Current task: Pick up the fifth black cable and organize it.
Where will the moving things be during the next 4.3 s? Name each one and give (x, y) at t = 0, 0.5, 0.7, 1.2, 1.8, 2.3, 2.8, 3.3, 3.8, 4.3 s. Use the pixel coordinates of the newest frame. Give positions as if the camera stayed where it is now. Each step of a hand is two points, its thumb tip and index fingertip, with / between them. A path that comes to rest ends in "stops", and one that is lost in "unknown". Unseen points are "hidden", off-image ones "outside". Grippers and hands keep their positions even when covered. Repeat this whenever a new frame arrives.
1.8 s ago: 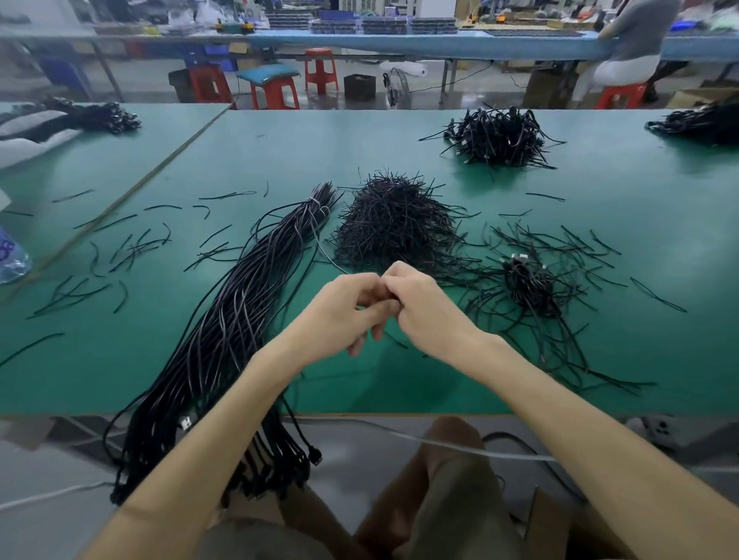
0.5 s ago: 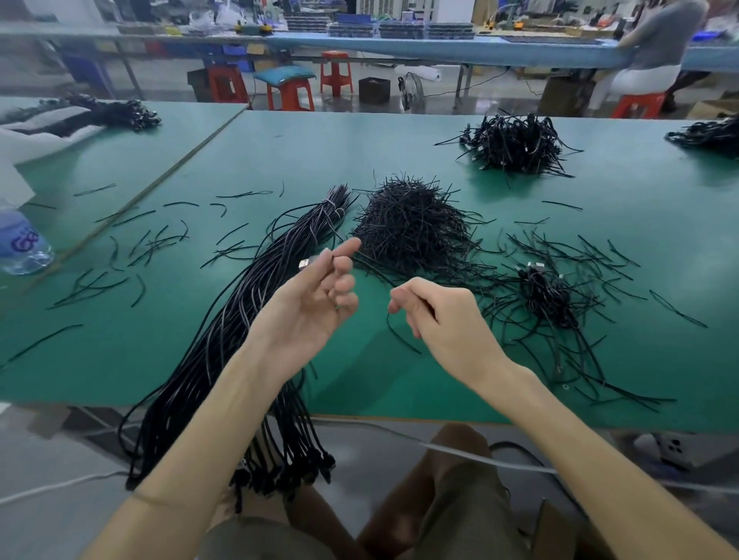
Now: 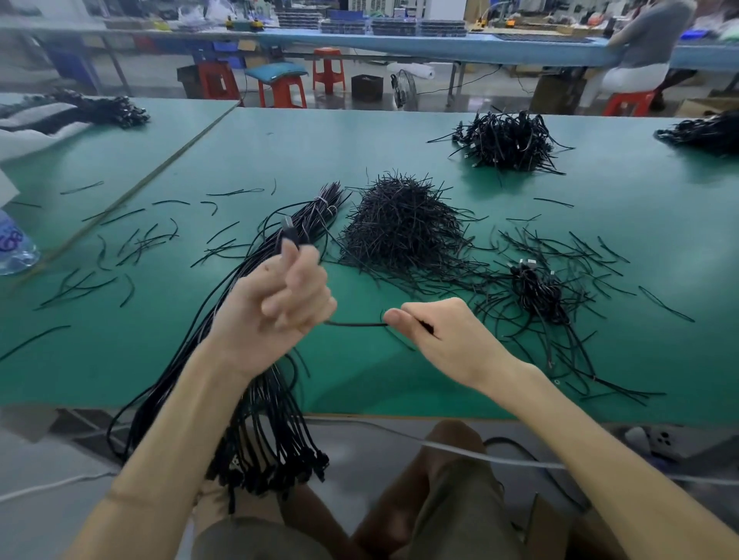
black USB cable: (358, 324) (366, 289) (350, 296) (357, 319) (320, 304) (358, 329) (348, 306) (324, 297) (350, 314) (364, 311)
left hand: (316, 256)/(309, 282) (362, 292)/(389, 295) (334, 264)/(373, 257) (369, 345)/(377, 372) (285, 259)/(296, 254) (368, 338)/(357, 380) (346, 287)/(374, 281) (315, 273)/(339, 269) (350, 293)/(381, 306) (363, 313)/(373, 314)
right hand: (388, 310)/(428, 338) (380, 260)/(398, 315) (361, 291)/(383, 339) (386, 265)/(424, 311) (342, 302)/(382, 349) (377, 266)/(409, 311) (368, 271)/(350, 329) (336, 307)/(356, 362) (342, 338)/(340, 303) (354, 331)/(353, 302)

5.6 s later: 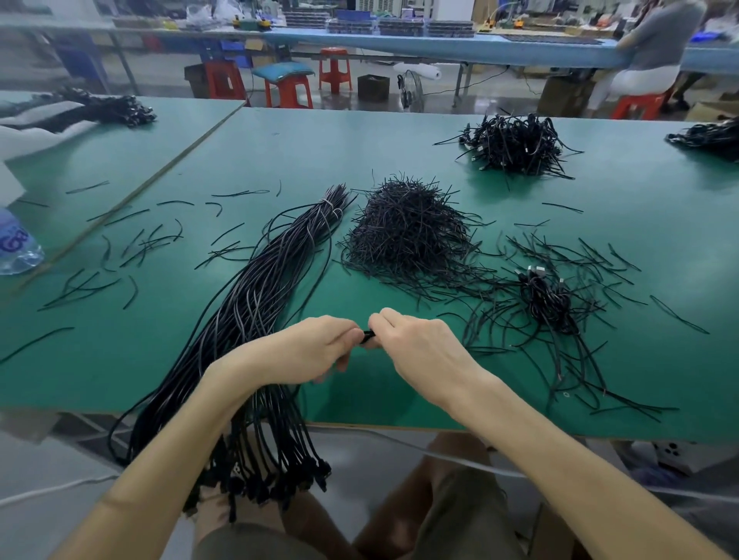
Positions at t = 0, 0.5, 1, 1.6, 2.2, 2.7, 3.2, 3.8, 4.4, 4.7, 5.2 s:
black USB cable: (367, 336) (335, 271) (343, 276) (345, 277) (345, 278) (352, 281) (366, 287) (354, 290) (364, 306) stops
black twist tie: hidden hidden (413, 293) (409, 297) (400, 297) (373, 297) (363, 297) (360, 305) (356, 319) hidden hidden
left hand: (362, 327)/(354, 358) (333, 274)/(340, 302) (340, 278)/(349, 305) (342, 280)/(351, 306) (344, 281)/(348, 309) (351, 284)/(352, 312) (357, 287)/(367, 316) (345, 279)/(351, 319) (350, 293)/(340, 327) (353, 290)/(350, 332) (353, 289)/(344, 327)
right hand: (378, 327)/(379, 336) (413, 282)/(437, 260) (423, 284)/(429, 289) (420, 276)/(420, 281) (399, 285)/(402, 290) (371, 292)/(374, 295) (361, 283)/(382, 290) (361, 308)/(371, 299) (355, 323)/(351, 286) (350, 321)/(352, 311) (357, 319)/(374, 328)

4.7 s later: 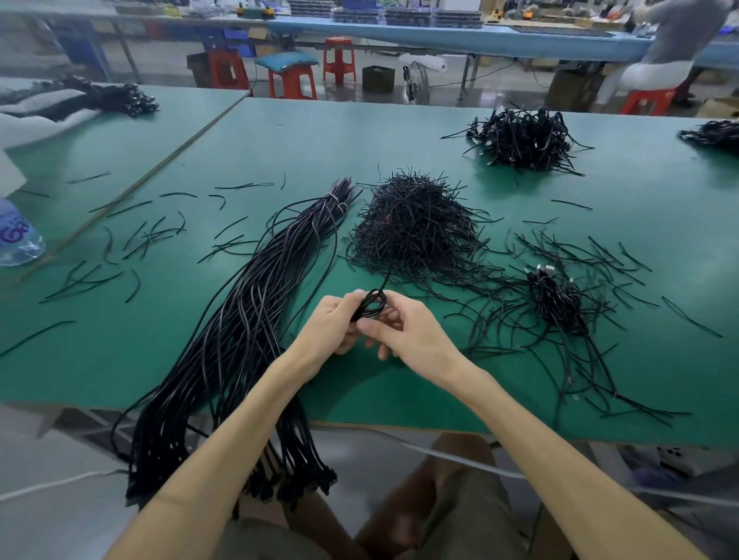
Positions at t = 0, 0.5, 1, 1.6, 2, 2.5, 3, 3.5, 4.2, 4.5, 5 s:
black USB cable: (369, 306) (371, 306) (370, 310) (388, 297) (377, 303) (384, 297) (372, 315) (386, 297) (369, 321) (364, 297) (367, 310)
left hand: (360, 288)/(356, 331) (360, 286)/(351, 326) (360, 296)/(356, 328) (370, 292)/(372, 314) (359, 289)/(379, 284) (380, 275)/(344, 319) (363, 292)/(370, 295) (389, 295)/(385, 309) (372, 335)/(392, 301) (379, 304)/(390, 298) (376, 266)/(346, 300)
right hand: (357, 320)/(359, 309) (363, 317)/(380, 327) (380, 322)/(375, 327) (387, 308)/(389, 326) (390, 305)/(395, 324) (385, 310)/(393, 327) (389, 315)/(398, 323) (387, 311)/(401, 327) (392, 312)/(402, 327) (395, 307)/(401, 316) (385, 301)/(396, 313)

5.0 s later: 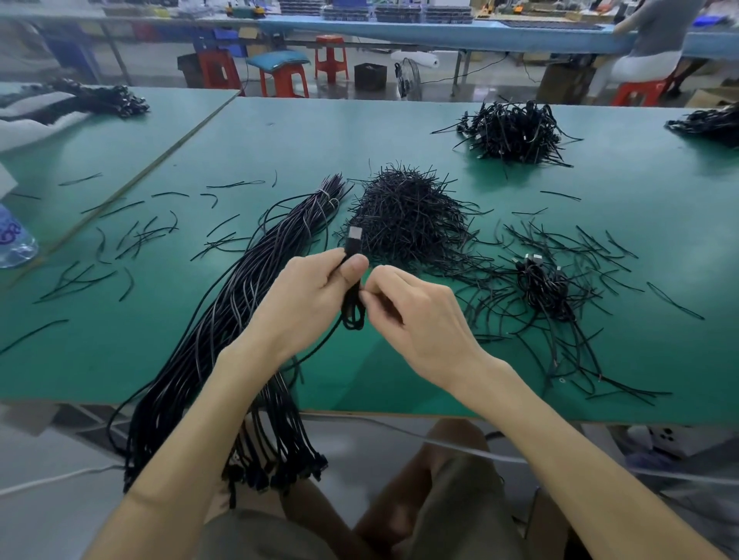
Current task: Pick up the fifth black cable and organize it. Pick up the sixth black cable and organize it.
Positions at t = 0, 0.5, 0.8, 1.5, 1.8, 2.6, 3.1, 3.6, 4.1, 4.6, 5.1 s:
black USB cable: (352, 296) (376, 295) (468, 273) (522, 274) (524, 276) (531, 283) stops
black USB cable: hidden hidden hidden hidden hidden (376, 318) (391, 306) (397, 339) (406, 338) (387, 312) (404, 315)
left hand: (362, 256)/(335, 290) (382, 295)/(389, 316) (337, 286)/(333, 293) (292, 292)/(272, 284) (294, 291)/(279, 287) (381, 338)/(374, 350) (349, 312)/(345, 341) (383, 313)/(381, 337) (376, 303)/(376, 329) (324, 258)/(339, 267) (388, 315)/(385, 358)
right hand: (372, 289)/(383, 301) (383, 305)/(386, 304) (461, 278)/(459, 268) (516, 283)/(524, 268) (491, 288)/(489, 267) (405, 334)/(364, 296) (422, 308)/(414, 278) (388, 313)/(393, 272) (460, 293)/(454, 298) (442, 311)/(445, 315) (420, 300)/(435, 313)

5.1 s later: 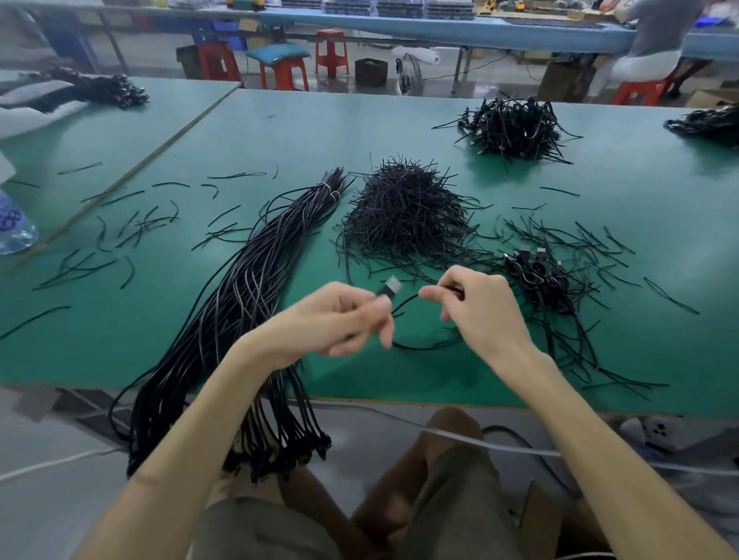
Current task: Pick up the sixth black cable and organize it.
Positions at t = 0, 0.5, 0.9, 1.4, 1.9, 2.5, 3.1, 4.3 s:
black USB cable: (404, 303) (364, 292) (397, 307) (346, 288) (380, 294) (348, 302) (364, 293) (367, 342)
left hand: (389, 301)/(386, 344) (353, 263)/(395, 262) (388, 302)/(385, 340) (311, 251)/(322, 251) (381, 301)/(402, 313) (348, 283)/(378, 279) (343, 274)/(360, 293) (365, 327)/(359, 338)
right hand: (420, 289)/(435, 302) (375, 300)/(382, 336) (415, 261)/(443, 305) (378, 288)/(406, 327) (392, 251)/(409, 300) (355, 297)/(364, 303) (353, 313)/(366, 269) (383, 346)/(386, 350)

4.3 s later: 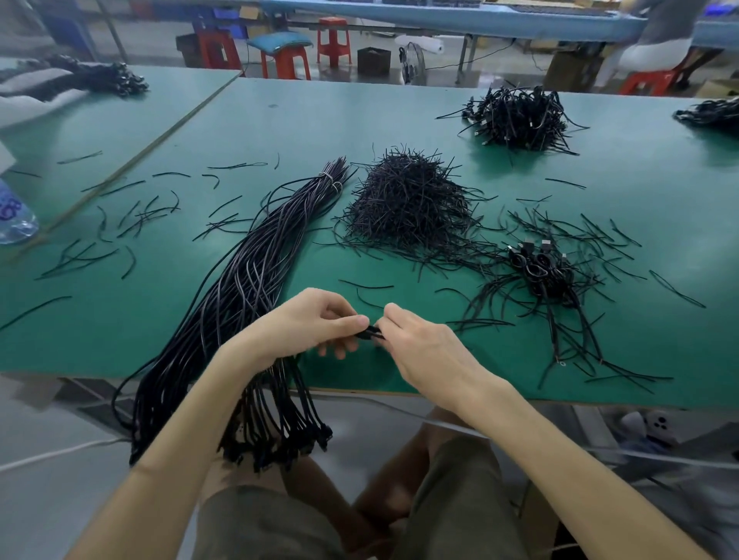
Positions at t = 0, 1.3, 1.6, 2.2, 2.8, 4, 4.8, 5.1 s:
black USB cable: (369, 333) (367, 324) (381, 319) (362, 298) (363, 295) (385, 286) (387, 296) (389, 304)
black twist tie: (454, 290) (454, 290) (454, 290) (454, 290) (454, 294) (368, 294) stops
left hand: (367, 318)/(362, 329) (382, 330)/(382, 330) (370, 324)/(376, 311) (350, 303)/(335, 324) (354, 299)/(340, 324) (379, 287)/(380, 318) (372, 292)/(373, 323) (381, 297)/(374, 327)
right hand: (386, 337)/(388, 341) (391, 329)/(389, 334) (387, 316)/(392, 335) (463, 257)/(475, 247) (471, 288)/(477, 292) (387, 300)/(416, 310) (383, 311)/(391, 292) (381, 318)/(378, 299)

